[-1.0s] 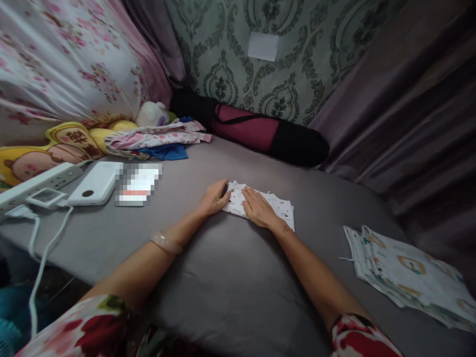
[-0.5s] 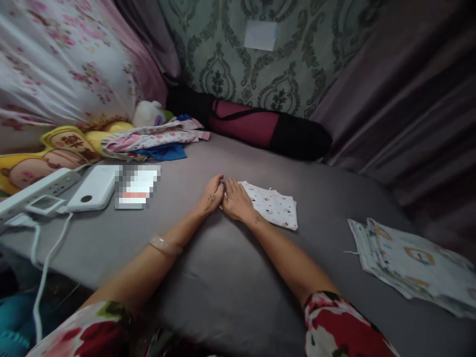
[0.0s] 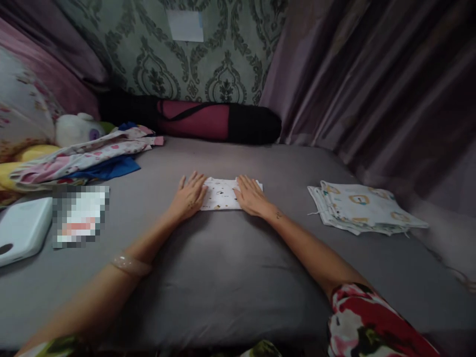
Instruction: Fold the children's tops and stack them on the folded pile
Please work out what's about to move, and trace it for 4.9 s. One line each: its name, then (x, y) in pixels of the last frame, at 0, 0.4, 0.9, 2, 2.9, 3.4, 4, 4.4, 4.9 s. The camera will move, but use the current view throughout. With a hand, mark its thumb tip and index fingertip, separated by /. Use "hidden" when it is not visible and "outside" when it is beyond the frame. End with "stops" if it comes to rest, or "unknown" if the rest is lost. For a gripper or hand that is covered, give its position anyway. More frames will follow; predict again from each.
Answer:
left hand: (206, 189)/(207, 179) (214, 193)/(214, 183) (203, 184)/(203, 181) (195, 193)/(202, 193) (226, 196)/(226, 186) (226, 193)/(224, 184) (221, 192)/(219, 182) (220, 194)/(217, 183) (213, 192)/(209, 180)
right hand: (235, 192)/(237, 180) (244, 194)/(246, 183) (254, 186)/(251, 183) (268, 196)/(259, 197) (227, 199)/(226, 185) (228, 197)/(226, 185) (228, 195)/(226, 182) (234, 197)/(234, 185) (246, 195)/(246, 184)

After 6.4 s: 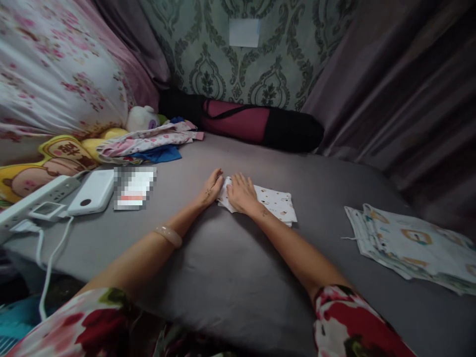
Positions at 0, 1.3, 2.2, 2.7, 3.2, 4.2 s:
white top with small colorful prints: (258, 201) (258, 201) (256, 203) (263, 203) (380, 219) (454, 251)
left hand: (221, 178)/(221, 169) (245, 197)/(245, 184) (230, 192)/(223, 194) (244, 181)/(239, 172) (339, 188)/(338, 184) (405, 243)/(409, 232)
right hand: (228, 188)/(232, 178) (269, 202)/(273, 191) (285, 209)/(286, 214) (287, 205)/(289, 206) (423, 232)/(425, 219) outside

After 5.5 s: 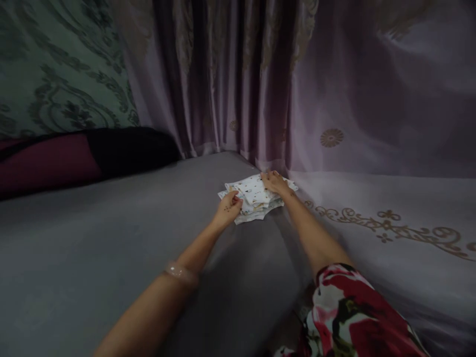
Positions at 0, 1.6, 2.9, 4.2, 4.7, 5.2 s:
white top with small colorful prints: (253, 189) hidden hidden (222, 206) stops
pink heart-print long-sleeved top: hidden hidden outside hidden (76, 322) outside
left hand: (241, 201)/(242, 194) outside/(14, 274) unknown
right hand: (260, 174)/(265, 171) (174, 240)/(168, 227) (160, 261)/(151, 248) (130, 185)/(147, 200) (190, 218)/(204, 231) (127, 251)/(127, 242)

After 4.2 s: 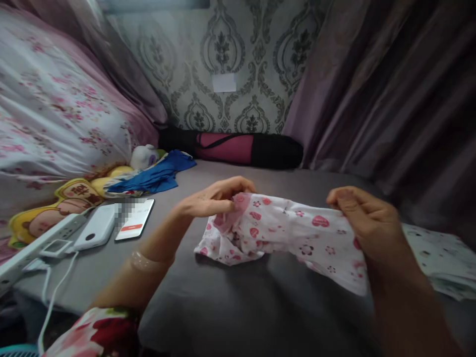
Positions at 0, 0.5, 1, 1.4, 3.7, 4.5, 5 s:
pink heart-print long-sleeved top: (271, 230) (275, 252) (273, 257) (275, 251) (265, 157) (269, 188) (264, 162)
left hand: (243, 208)/(254, 196) (257, 232)/(270, 223) (281, 224)/(276, 227) (253, 223)/(245, 229) (234, 116)/(226, 117) (236, 121)/(231, 124) (234, 112)/(234, 118)
right hand: (328, 193)/(320, 205) (322, 232)/(327, 250) (283, 228)/(278, 221) (291, 216)/(292, 222) (304, 110)/(304, 114) (305, 136)/(314, 137) (314, 109)/(314, 118)

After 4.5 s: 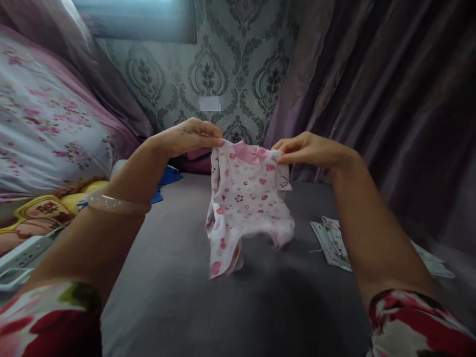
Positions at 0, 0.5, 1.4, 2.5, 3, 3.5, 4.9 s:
pink heart-print long-sleeved top: (249, 193) (245, 173) (233, 258) (223, 241) (224, 240) (224, 234) (219, 226)
left hand: (220, 139)/(216, 140) (218, 130)/(219, 135) (186, 153)/(183, 154) (211, 192)/(210, 194) (221, 192)/(216, 193) (242, 197)/(241, 198) (260, 212)/(262, 206)
right hand: (277, 151)/(284, 152) (282, 130)/(284, 137) (290, 166)/(294, 174) (249, 196)/(252, 197) (239, 194)/(239, 193) (283, 232)/(296, 241) (268, 209)/(263, 206)

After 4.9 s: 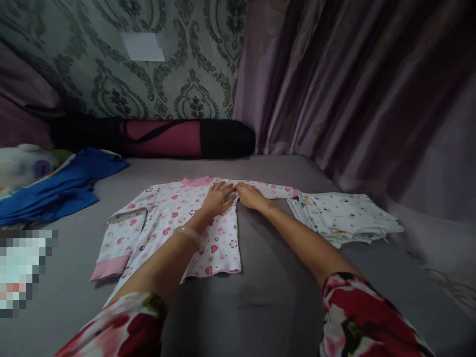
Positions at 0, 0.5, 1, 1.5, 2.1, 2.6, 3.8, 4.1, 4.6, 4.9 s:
left hand: (233, 197)/(236, 189) (234, 197)/(235, 190) (233, 197)/(235, 190) (234, 197)/(235, 189) (234, 197)/(236, 189) (112, 224)/(102, 231) (85, 236)/(94, 233) (106, 239)/(96, 245) (46, 193)/(33, 192) (49, 190)/(41, 192)
right hand: (242, 192)/(236, 189) (273, 189)/(274, 188) (287, 192)/(285, 191) (261, 184)/(260, 180) (258, 187)/(262, 181) (228, 182)/(231, 176) (153, 200)/(155, 194) (152, 201)/(153, 192) (149, 203)/(154, 193) (148, 204)/(154, 192)

